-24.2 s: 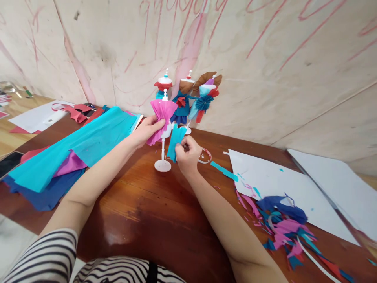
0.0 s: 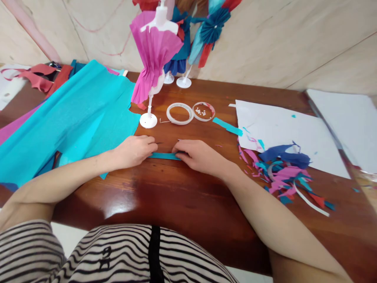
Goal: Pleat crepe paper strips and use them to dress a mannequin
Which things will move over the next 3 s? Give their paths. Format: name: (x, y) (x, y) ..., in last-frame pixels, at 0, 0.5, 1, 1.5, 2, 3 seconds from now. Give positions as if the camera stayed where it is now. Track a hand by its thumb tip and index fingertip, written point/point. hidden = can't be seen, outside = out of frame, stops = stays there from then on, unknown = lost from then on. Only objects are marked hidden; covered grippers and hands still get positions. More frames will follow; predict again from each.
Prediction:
left hand: (149, 149)/(148, 152) (146, 148)/(146, 154) (148, 157)/(142, 158) (147, 159)/(144, 161) (147, 156)/(144, 157) (149, 154)/(149, 155)
right hand: (176, 152)/(172, 157) (178, 152)/(177, 156) (184, 162)/(178, 165) (180, 150)/(169, 147) (176, 159)/(169, 160) (171, 160)/(172, 160)

